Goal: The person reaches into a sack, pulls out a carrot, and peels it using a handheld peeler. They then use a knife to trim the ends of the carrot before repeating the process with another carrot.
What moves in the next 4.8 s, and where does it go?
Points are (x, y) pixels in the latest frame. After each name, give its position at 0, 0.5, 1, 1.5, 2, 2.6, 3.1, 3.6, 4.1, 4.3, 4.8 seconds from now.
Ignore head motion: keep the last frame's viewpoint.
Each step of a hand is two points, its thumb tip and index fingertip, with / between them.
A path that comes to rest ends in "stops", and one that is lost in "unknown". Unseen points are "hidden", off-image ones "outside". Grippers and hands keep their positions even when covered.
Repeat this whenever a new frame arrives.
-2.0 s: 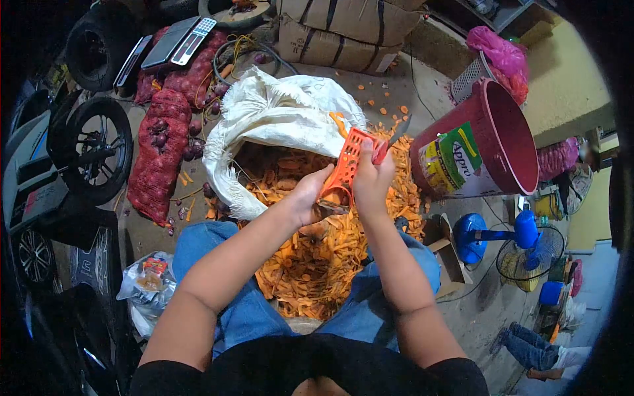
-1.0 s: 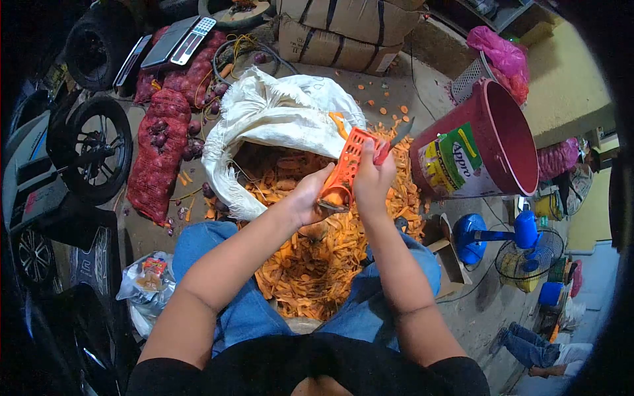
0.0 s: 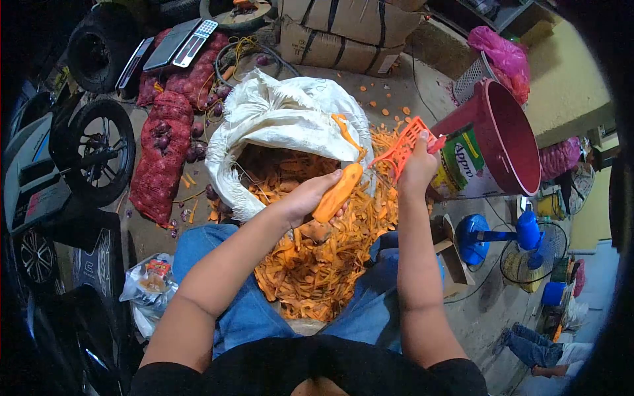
small carrot: (338, 193) (343, 200) (352, 213) (336, 172) (348, 177) (346, 169) (337, 165) (346, 173) (342, 191) (309, 227) (554, 144)
orange plastic peeler: (400, 149) (354, 170) (406, 150) (387, 176) (373, 205) (348, 202) (354, 191) (361, 203) (358, 205) (418, 171) (505, 198)
red-handled knife: (440, 142) (393, 146) (438, 144) (407, 154) (375, 178) (363, 153) (367, 160) (365, 176) (363, 173) (445, 152) (530, 210)
left hand: (339, 170)/(352, 189) (339, 166)/(360, 180) (351, 187)/(363, 209) (347, 170)/(346, 175) (356, 193)/(354, 174) (354, 187)/(352, 161) (338, 184)/(334, 157) (344, 191)/(347, 165) (339, 213)/(342, 191) (298, 230)/(299, 219) (529, 149)/(546, 134)
right hand: (424, 132)/(415, 140) (378, 142)/(372, 148) (425, 135)/(420, 143) (393, 153)/(391, 156) (371, 180)/(375, 182) (348, 166)/(336, 162) (359, 167)/(360, 162) (367, 182)/(367, 173) (366, 178)/(366, 177) (434, 152)/(430, 154) (524, 193)/(517, 186)

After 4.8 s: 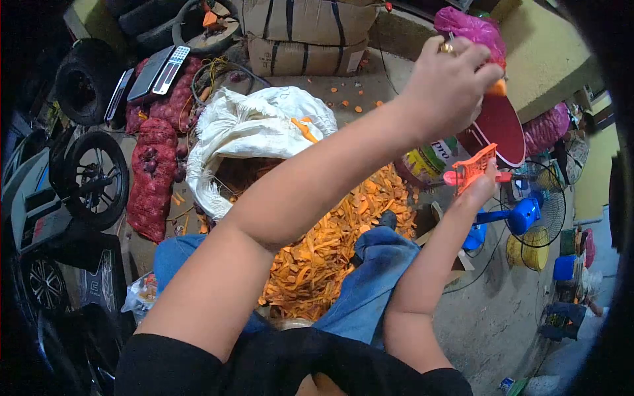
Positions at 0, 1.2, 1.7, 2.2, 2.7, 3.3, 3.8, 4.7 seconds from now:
large thick carrot: hidden hidden hidden hidden (261, 163) (264, 90) (300, 169) (295, 174)
orange plastic peeler: (474, 168) (374, 138) (379, 144) (385, 144) (375, 142) (378, 138) (320, 152) (322, 145)
red-handled knife: (505, 177) (405, 111) (407, 116) (415, 118) (408, 123) (414, 125) (356, 124) (361, 123)
left hand: (468, 101)/(482, 78) (228, 186)/(227, 186) (214, 193)/(214, 193) (221, 191)/(220, 191) (240, 202)/(255, 164) (248, 134)/(285, 113) (292, 157)/(310, 160) (285, 160)/(304, 167)
right hand: (493, 159)/(485, 154) (383, 114)/(380, 117) (387, 119)/(385, 124) (395, 118)/(392, 124) (390, 119)/(387, 123) (394, 117)/(386, 120) (336, 127)/(330, 140) (341, 121)/(334, 131)

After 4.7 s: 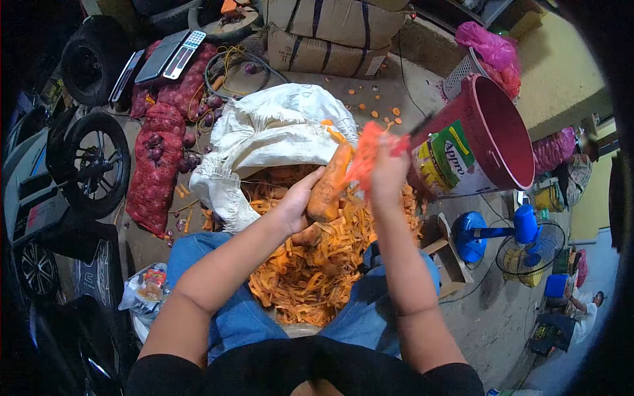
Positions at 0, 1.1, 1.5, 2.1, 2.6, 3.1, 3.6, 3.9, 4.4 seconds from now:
large thick carrot: (330, 184) (336, 195) (343, 208) (337, 206) (329, 207) (329, 186) (319, 177) (319, 195) (326, 193)
orange plastic peeler: (364, 157) (398, 150) (379, 151) (369, 157) (334, 176) (376, 152) (374, 154) (332, 175) (387, 148)
red-handled knife: (406, 141) (436, 142) (413, 143) (408, 144) (370, 153) (419, 140) (418, 141) (376, 150) (430, 138)
left hand: (321, 169)/(339, 177) (331, 178)/(347, 195) (338, 186)/(350, 200) (335, 181)/(349, 195) (331, 169)/(348, 180) (326, 168)/(342, 178) (316, 160)/(332, 169) (321, 163)/(340, 171) (329, 173)/(345, 190)
right hand: (387, 136)/(377, 145) (414, 134)/(405, 137) (401, 135)/(396, 141) (398, 137)/(391, 144) (363, 144)/(358, 151) (400, 132)/(393, 137) (398, 133)/(387, 138) (359, 145)/(352, 151) (409, 130)/(398, 136)

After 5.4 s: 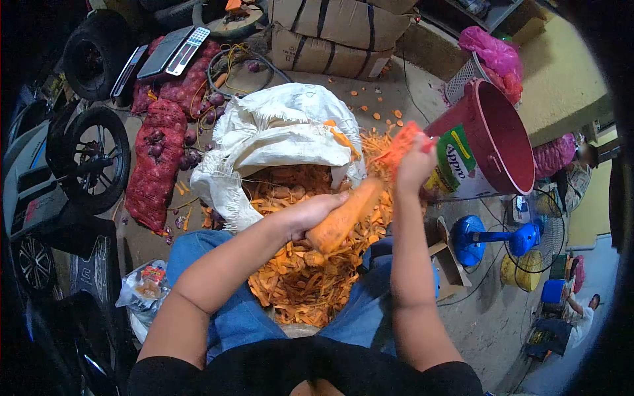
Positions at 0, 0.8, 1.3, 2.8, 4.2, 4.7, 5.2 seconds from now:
large thick carrot: (344, 217) (341, 198) (325, 174) (340, 211) (349, 209) (331, 201) (338, 195)
orange plastic peeler: (397, 149) (410, 151) (390, 161) (387, 149) (403, 147) (338, 175) (410, 147)
red-handled knife: (433, 143) (452, 145) (428, 135) (424, 138) (437, 141) (379, 148) (449, 144)
left hand: (346, 190)/(357, 210) (342, 179)/(353, 192) (321, 157)/(336, 169) (340, 189)/(353, 193) (345, 186)/(360, 194) (326, 162)/(345, 166) (336, 175)/(352, 178)
right hand: (420, 136)/(414, 142) (432, 138)/(422, 141) (398, 131)/(389, 131) (412, 133)/(406, 140) (424, 133)/(418, 137) (361, 145)/(355, 149) (429, 135)/(421, 137)

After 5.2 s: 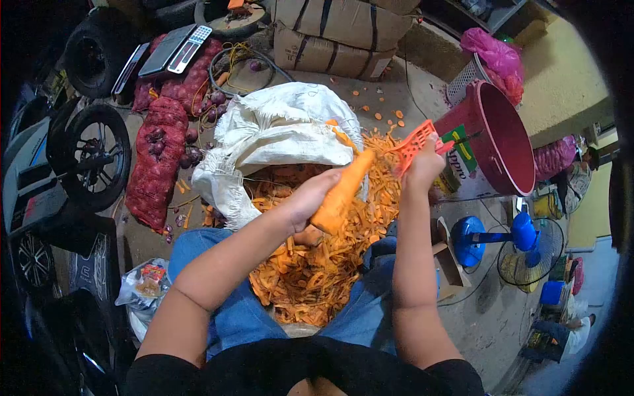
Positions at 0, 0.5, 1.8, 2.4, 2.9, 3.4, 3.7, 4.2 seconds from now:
large thick carrot: (342, 194) (318, 167) (335, 189) (326, 173) (319, 171) (333, 172) (329, 190) (321, 171)
orange plastic peeler: (413, 147) (376, 153) (409, 154) (350, 201) (322, 219) (354, 196) (344, 172) (345, 206)
red-handled knife: (452, 145) (419, 139) (454, 142) (359, 174) (337, 149) (382, 151) (364, 157) (345, 178)
left hand: (340, 174)/(355, 177) (310, 150)/(329, 157) (343, 204)/(343, 187) (315, 193)/(317, 172) (334, 178)/(334, 164) (303, 177)/(310, 169) (323, 217)/(323, 192) (319, 195)/(319, 171)
right hand: (432, 135)/(424, 138) (398, 130)/(388, 135) (431, 136)/(423, 140) (354, 179)/(357, 177) (322, 173)/(309, 173) (362, 156)/(354, 153) (351, 159)/(344, 158) (351, 191)/(351, 178)

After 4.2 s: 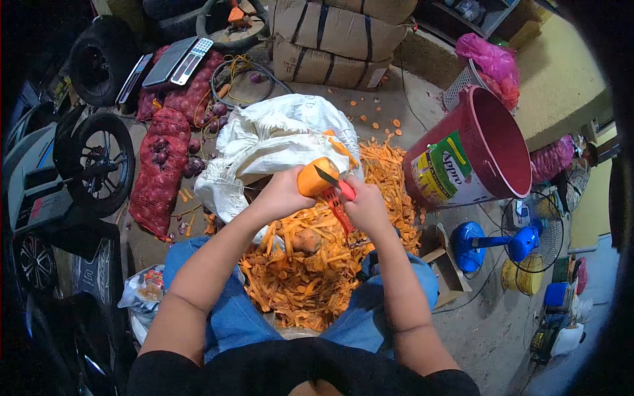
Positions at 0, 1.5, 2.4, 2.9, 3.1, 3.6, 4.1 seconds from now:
large thick carrot: (315, 178) (333, 221) (511, 154) hidden hidden hidden hidden
orange plastic peeler: (338, 211) (479, 197) (507, 227) (496, 214) (487, 202) (451, 171) (440, 167)
red-handled knife: (338, 184) (509, 206) (520, 241) (508, 224) (501, 210) (467, 173) (454, 161)
left hand: (313, 201)/(313, 178) (330, 196)/(348, 222) (501, 154)/(500, 137) (293, 201)/(290, 198) (257, 235)/(254, 234) (254, 170)/(254, 167) (237, 153)/(234, 152)
right hand: (344, 197)/(343, 185) (498, 186)/(490, 183) (522, 224)/(517, 217) (509, 205)/(501, 204) (498, 190)/(491, 193) (456, 156)/(449, 159) (442, 151)/(436, 150)

